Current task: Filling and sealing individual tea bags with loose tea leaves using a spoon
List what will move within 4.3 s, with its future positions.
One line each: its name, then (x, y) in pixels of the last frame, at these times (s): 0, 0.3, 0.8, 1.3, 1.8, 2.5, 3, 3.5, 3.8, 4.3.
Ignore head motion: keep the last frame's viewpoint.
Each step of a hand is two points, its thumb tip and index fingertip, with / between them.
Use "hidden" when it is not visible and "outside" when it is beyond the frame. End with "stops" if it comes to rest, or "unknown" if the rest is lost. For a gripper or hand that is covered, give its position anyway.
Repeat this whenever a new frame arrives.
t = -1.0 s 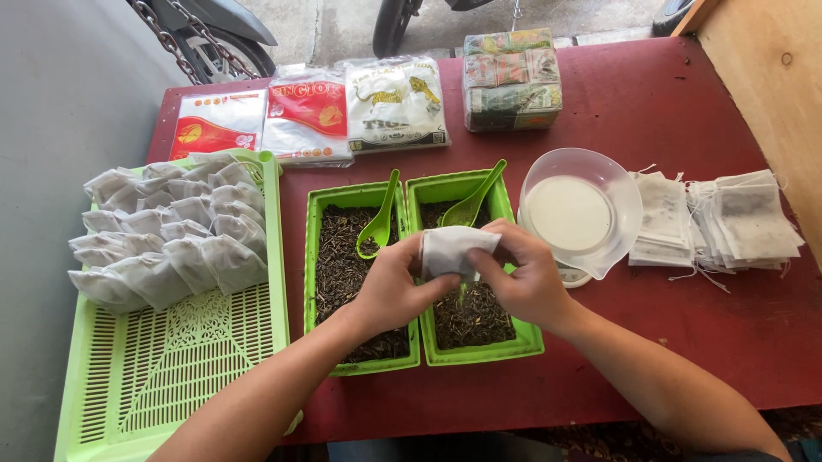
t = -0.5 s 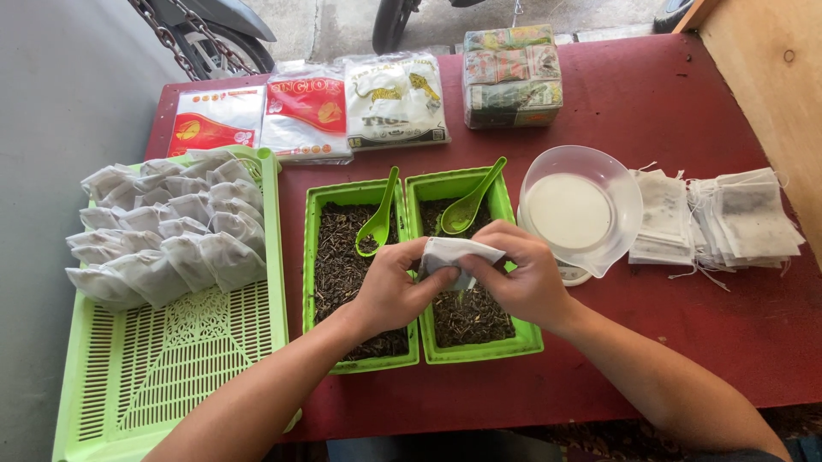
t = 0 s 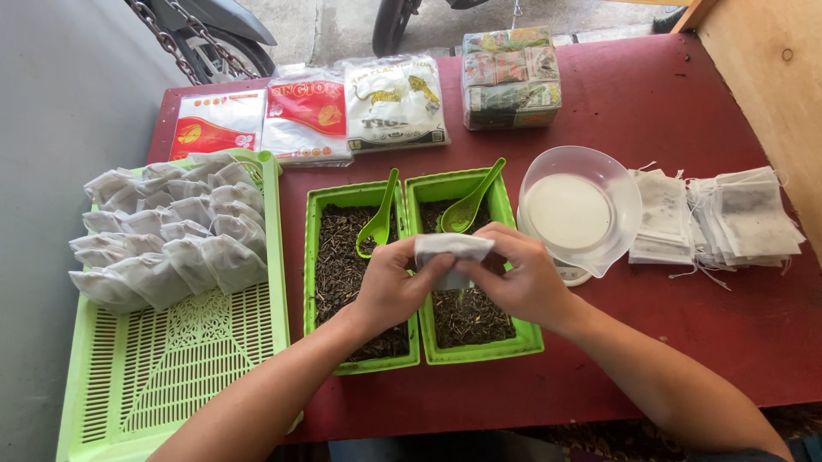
white filled drawstring tea bag: (451, 257) (456, 245) (451, 245) (451, 245) (455, 250) (457, 253) (463, 253) (458, 260) (462, 269) (461, 267)
left hand: (452, 256)/(452, 252) (468, 267)/(461, 254) (469, 269)/(460, 253) (467, 268)/(455, 256) (454, 260)/(450, 257) (454, 263)/(450, 259) (438, 245)/(446, 232) (465, 284)/(462, 262) (464, 285)/(465, 262) (463, 279)/(463, 271)
right hand: (457, 259)/(462, 255) (455, 262)/(469, 249) (459, 252)/(458, 247) (463, 259)/(461, 246) (470, 255)/(472, 247) (471, 246)/(471, 242) (479, 238)/(470, 239) (460, 261)/(463, 250) (459, 270)/(462, 259) (466, 255)/(464, 263)

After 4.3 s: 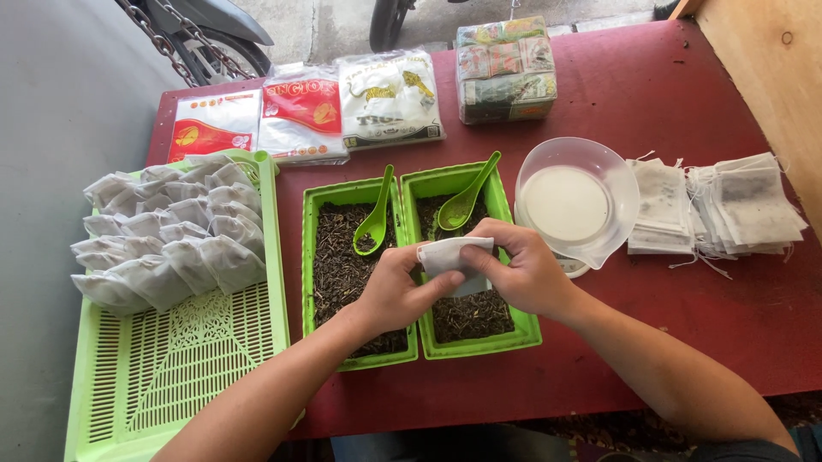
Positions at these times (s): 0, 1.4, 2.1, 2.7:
left hand: (458, 274)/(458, 266) (428, 233)/(435, 234) (447, 245)/(449, 247) (434, 242)/(433, 252)
right hand: (460, 250)/(459, 258) (468, 234)/(459, 235) (452, 251)/(451, 238) (456, 250)/(455, 249)

